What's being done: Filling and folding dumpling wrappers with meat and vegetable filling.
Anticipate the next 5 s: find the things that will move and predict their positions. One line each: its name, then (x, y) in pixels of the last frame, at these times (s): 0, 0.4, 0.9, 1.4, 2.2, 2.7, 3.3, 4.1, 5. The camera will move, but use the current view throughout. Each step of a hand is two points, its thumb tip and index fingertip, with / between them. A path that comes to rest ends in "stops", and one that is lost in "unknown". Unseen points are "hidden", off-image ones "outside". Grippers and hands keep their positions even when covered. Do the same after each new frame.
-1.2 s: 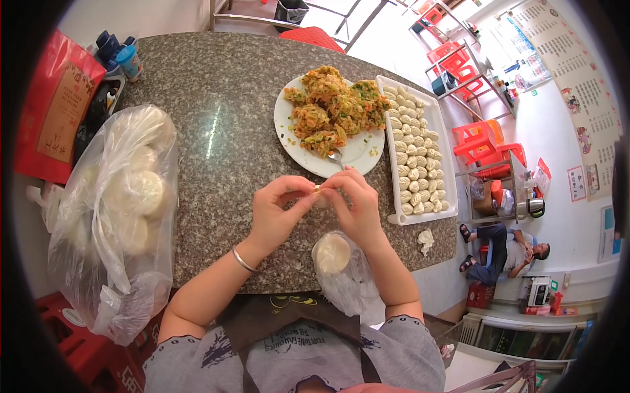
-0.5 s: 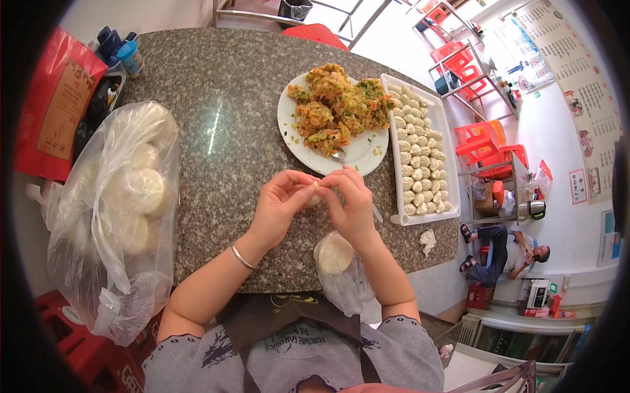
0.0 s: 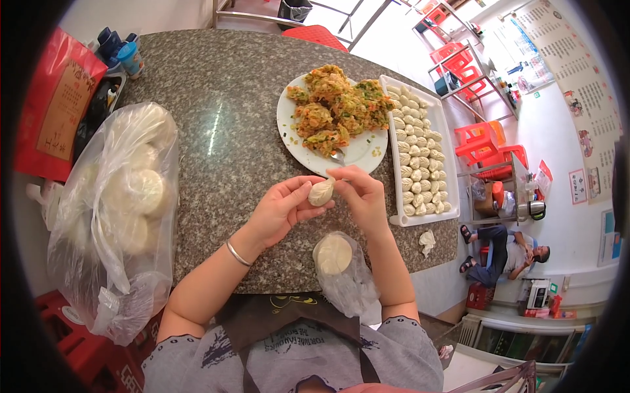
pleated dumpling: (321, 193) (320, 197) (438, 118) (425, 126) hidden hidden hidden hidden hidden
stack of round dumpling wrappers with small clear plastic bag: (334, 254) (334, 254) (334, 254) (334, 254) (334, 252) (330, 258) (336, 220) (336, 222) (327, 221)
left hand: (307, 182)/(323, 180) (307, 182)/(327, 181) (311, 195)/(319, 187) (319, 207)/(325, 199) (328, 247)/(326, 228) (326, 273)/(330, 240) (345, 236)/(333, 215) stops
right hand: (336, 182)/(335, 179) (333, 193)/(335, 181) (432, 122)/(437, 113) (425, 130)/(425, 124) (388, 232)/(383, 225) (336, 261)/(344, 246) (360, 197)/(343, 200) (352, 195)/(342, 200) (335, 190)/(336, 195)

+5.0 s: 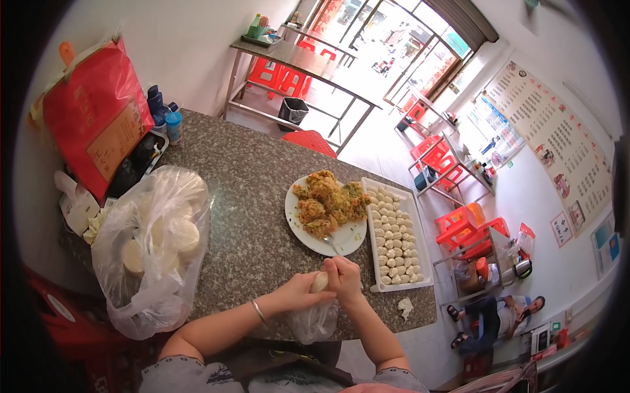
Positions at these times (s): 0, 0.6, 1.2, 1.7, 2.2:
stack of round dumpling wrappers with small clear plastic bag: (320, 283) (319, 279) (310, 256) (311, 257) (317, 275)
left hand: (332, 297)/(327, 284) (321, 271)/(318, 273) (300, 247)/(308, 247) (300, 249)/(309, 247) (330, 291)/(317, 254)
right hand: (326, 260)/(326, 266) (333, 250)/(328, 248) (347, 253)/(343, 246) (321, 278)/(331, 256) (315, 272)/(333, 247)

